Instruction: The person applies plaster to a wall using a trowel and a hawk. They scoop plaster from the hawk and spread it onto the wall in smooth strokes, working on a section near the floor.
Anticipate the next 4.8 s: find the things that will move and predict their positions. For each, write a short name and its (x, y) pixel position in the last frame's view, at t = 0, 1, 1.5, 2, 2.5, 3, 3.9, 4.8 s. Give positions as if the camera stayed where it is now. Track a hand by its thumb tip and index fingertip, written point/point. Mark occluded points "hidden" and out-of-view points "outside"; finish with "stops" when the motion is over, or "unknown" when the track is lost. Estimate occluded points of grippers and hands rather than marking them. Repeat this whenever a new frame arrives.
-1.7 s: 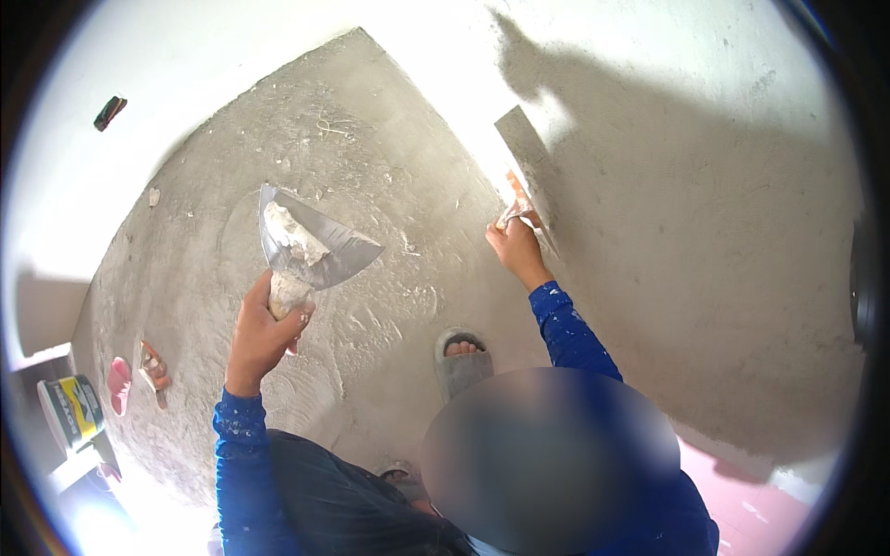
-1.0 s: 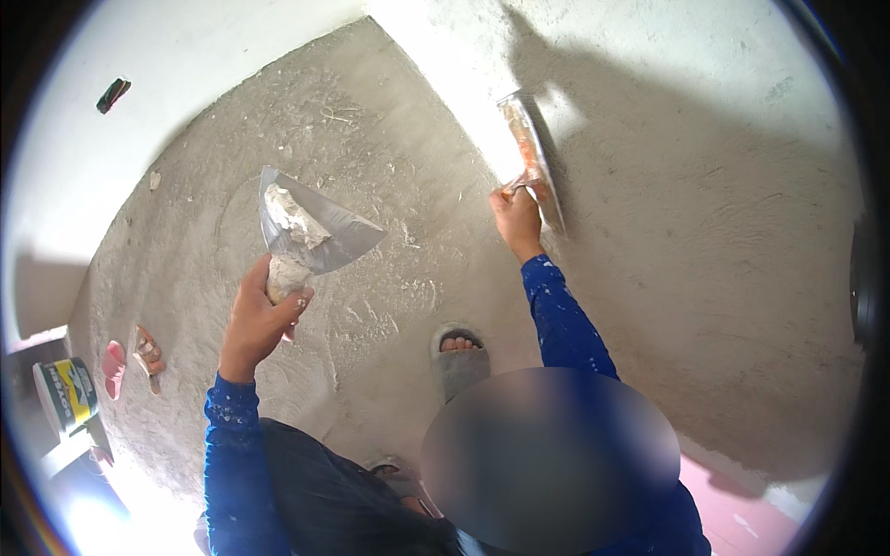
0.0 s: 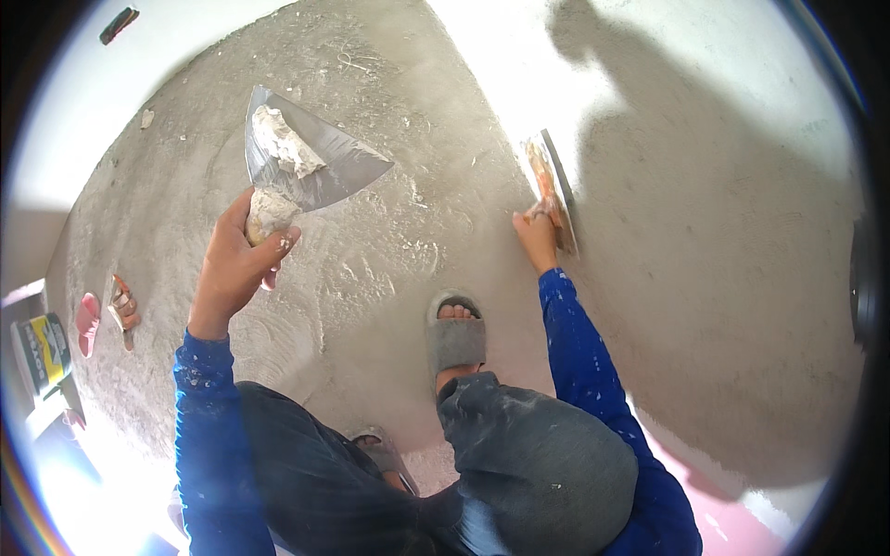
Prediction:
wide metal putty knife: (295, 164) (290, 162) (292, 163) (294, 161) (287, 174) (307, 160) (289, 162) (264, 163)
rectangular plastering trowel with wooden handle: (549, 192) (570, 188) (539, 184) (569, 198) (539, 172) (584, 197) (545, 139) (540, 139)
left hand: (294, 231)/(285, 204) (293, 229)/(282, 198) (293, 229)/(284, 197) (297, 228)/(286, 192) (292, 234)/(283, 202) (307, 231)/(297, 196) (288, 229)/(279, 195) (268, 229)/(260, 200)
right hand: (516, 216)/(526, 224) (531, 211)/(541, 222) (504, 209)/(514, 219) (524, 216)/(532, 227) (504, 192)/(515, 201) (541, 220)/(548, 231) (510, 160)/(525, 167) (500, 164)/(514, 166)

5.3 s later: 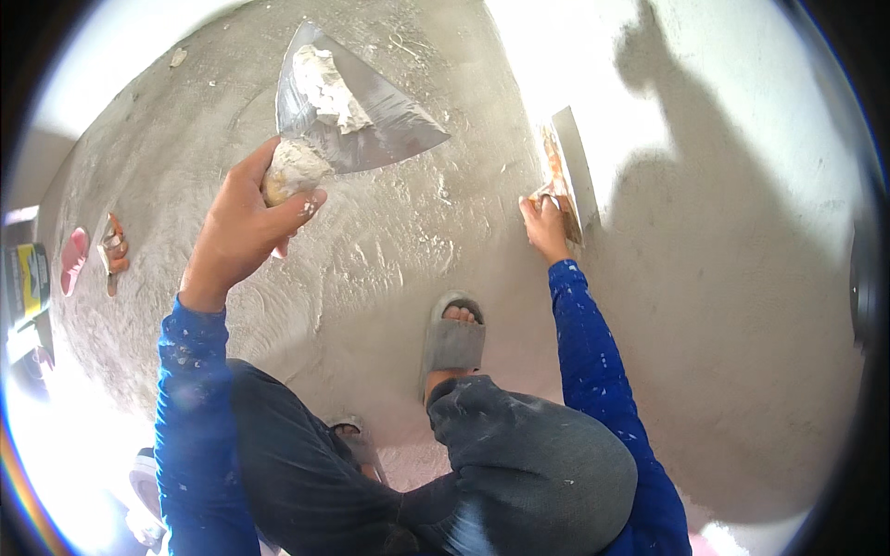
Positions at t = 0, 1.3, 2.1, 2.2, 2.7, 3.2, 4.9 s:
wide metal putty knife: (331, 121) (352, 121) (326, 125) (332, 117) (363, 118) (354, 119) (332, 124)
rectangular plastering trowel with wooden handle: (565, 177) (584, 230) (564, 210) (580, 205) (585, 241) (593, 280) (590, 310)
left hand: (321, 196)/(312, 163) (339, 192)/(330, 154) (319, 193)/(305, 152) (321, 189)/(308, 150) (348, 186)/(337, 146) (340, 189)/(330, 153) (319, 199)/(313, 159)
right hand: (523, 199)/(533, 205) (548, 251)/(555, 258) (529, 225)/(540, 230) (538, 221)/(547, 227) (549, 264)/(557, 268) (556, 297)/(565, 302) (551, 324)/(559, 327)

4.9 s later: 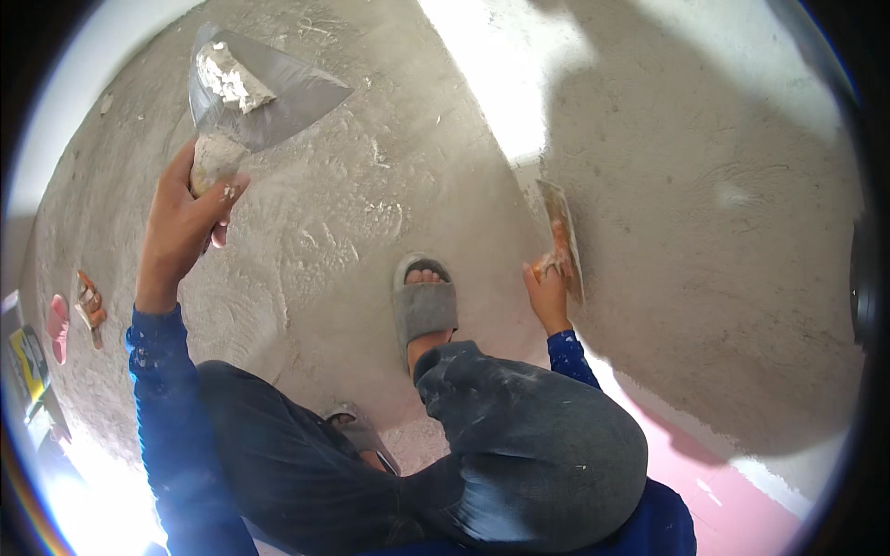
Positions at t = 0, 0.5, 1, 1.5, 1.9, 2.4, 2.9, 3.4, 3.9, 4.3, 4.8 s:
wide metal putty knife: (246, 107) (249, 103) (284, 68) (81, 191) hidden hidden (76, 120) (68, 161) (77, 173) (66, 209) (79, 187)
rectangular plastering trowel with wooden handle: (560, 239) (545, 212) (600, 219) (512, 185) (516, 168) (506, 134) (484, 92) (479, 67) outside (460, 27) (488, 49)
left hand: (245, 177)/(238, 145) (249, 172)/(238, 138) (276, 142)/(270, 119) (80, 271)/(65, 216) unknown
right hand: (524, 260)/(533, 263) (511, 238)/(523, 242) (555, 249)/(562, 254) (490, 222)/(498, 227) (487, 192)/(492, 199) (483, 179)/(488, 181) (455, 114)/(461, 119) (444, 98)/(456, 105) (447, 16)/(459, 28) (428, 50)/(435, 62) (445, 76)/(459, 84)

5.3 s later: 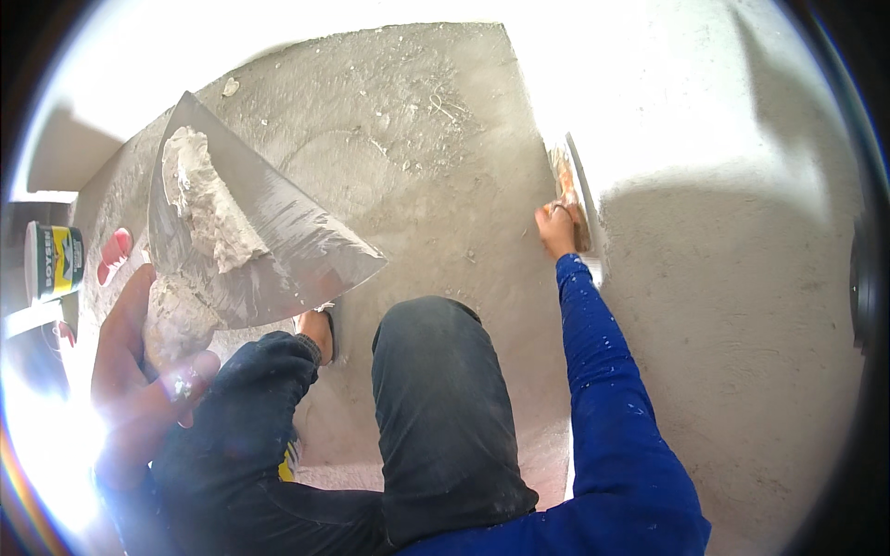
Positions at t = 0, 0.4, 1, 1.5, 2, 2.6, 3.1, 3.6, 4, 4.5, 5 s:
wide metal putty knife: (225, 247) (246, 263) (221, 241) (258, 213) (278, 192) (515, 152) (555, 210) (571, 173) (599, 171) outside outside
rectangular plastering trowel with wooden handle: (570, 192) (591, 183) (578, 227) (587, 281) (592, 267) (670, 287) (654, 228) (688, 259) (672, 255) (640, 348) (564, 340)
left hand: (196, 356)/(152, 270) (206, 377)/(158, 268) (198, 351)/(159, 258) (218, 325)/(189, 230) (241, 301)/(222, 200) (438, 242)/(415, 133) (478, 285)/(477, 185) (480, 269)/(461, 172) (521, 294)/(500, 200) (391, 120)/(347, 40) (346, 132)/(324, 44)
right hand: (539, 205)/(546, 206) (549, 196)/(561, 202) (544, 240)/(550, 242) (553, 295)/(559, 295) (556, 281)/(561, 284) (597, 351)/(592, 360) (600, 337)/(586, 362) (603, 336)/(588, 364) (588, 346)/(571, 377) (591, 389)/(593, 381) (536, 352)/(548, 348)

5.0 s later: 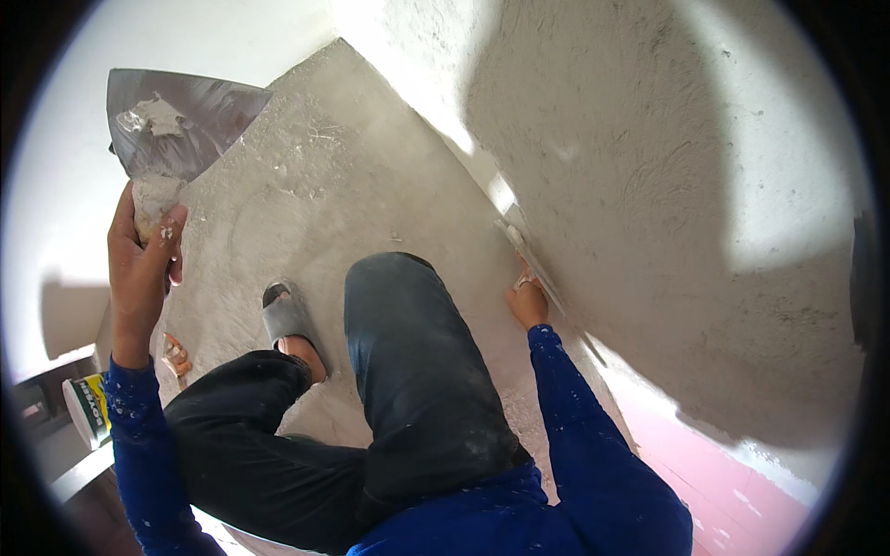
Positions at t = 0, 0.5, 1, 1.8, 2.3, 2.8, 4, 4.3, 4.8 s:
wide metal putty knife: (170, 139) (235, 124) (189, 137) (180, 148) (193, 163) (167, 176) (158, 158) (162, 164) (192, 152)
rectangular plastering trowel with wooden handle: (531, 267) (565, 258) (519, 246) (519, 246) (525, 217) (517, 234) (503, 230) (508, 225) (569, 257)
left hand: (179, 209)/(165, 174) (222, 197)/(199, 148) (188, 213)/(169, 169) (173, 219)/(149, 180) (180, 234)/(148, 193) (163, 242)/(127, 205) (159, 239)/(131, 203) (154, 246)/(132, 208) (178, 220)/(146, 179)
right hand: (509, 290)/(522, 281) (538, 281)/(546, 289) (501, 268)/(510, 268) (501, 273)/(507, 274) (502, 240)/(509, 244) (493, 259)/(504, 259) (481, 255)/(492, 257) (488, 248)/(497, 251) (526, 280)/(535, 283)

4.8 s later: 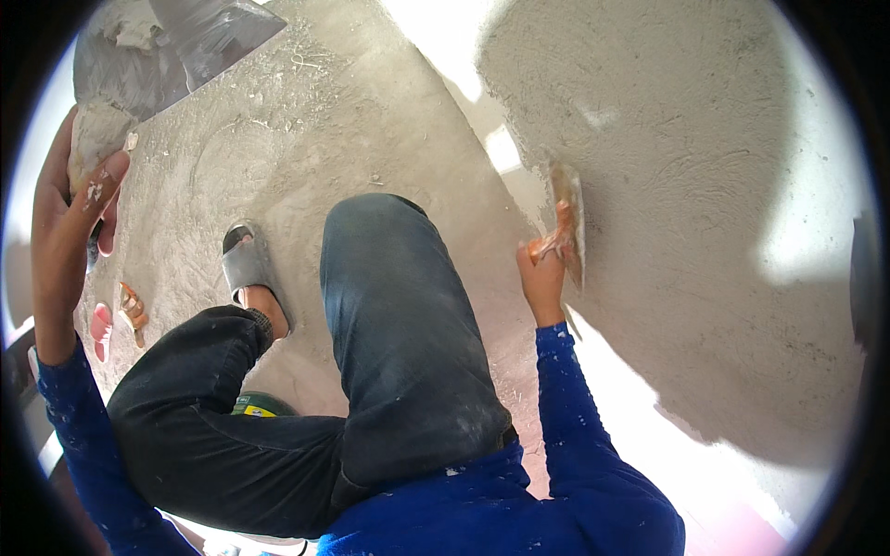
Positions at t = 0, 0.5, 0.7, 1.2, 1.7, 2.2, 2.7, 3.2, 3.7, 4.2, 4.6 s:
wide metal putty knife: (146, 67) (106, 102) (97, 114) (138, 67) (156, 55) (152, 57) (174, 54) (151, 68) (173, 65) (160, 53) (184, 43)
rectangular plastering trowel with wooden handle: (566, 227) (503, 199) (500, 196) (522, 191) (588, 281) (512, 201) (559, 229) (525, 216) (576, 286) (515, 200) (553, 236)
left hand: (116, 153)/(91, 106) (83, 208)/(62, 167) (83, 217)/(73, 187) (104, 168)/(92, 125) (134, 138)/(113, 95) (131, 146)/(110, 102) (147, 133)/(127, 81) (124, 156)/(98, 110) (143, 140)/(123, 92) (134, 138)/(109, 94) (148, 128)/(113, 82)
right hand: (517, 244)/(525, 248) (478, 219)/(488, 220) (478, 216)/(487, 217) (496, 218)/(505, 223) (542, 300)/(547, 302) (487, 226)/(494, 234) (515, 245)/(520, 251) (500, 240)/(506, 247) (541, 302)/(546, 309) (491, 231)/(499, 237) (512, 252)/(519, 259)

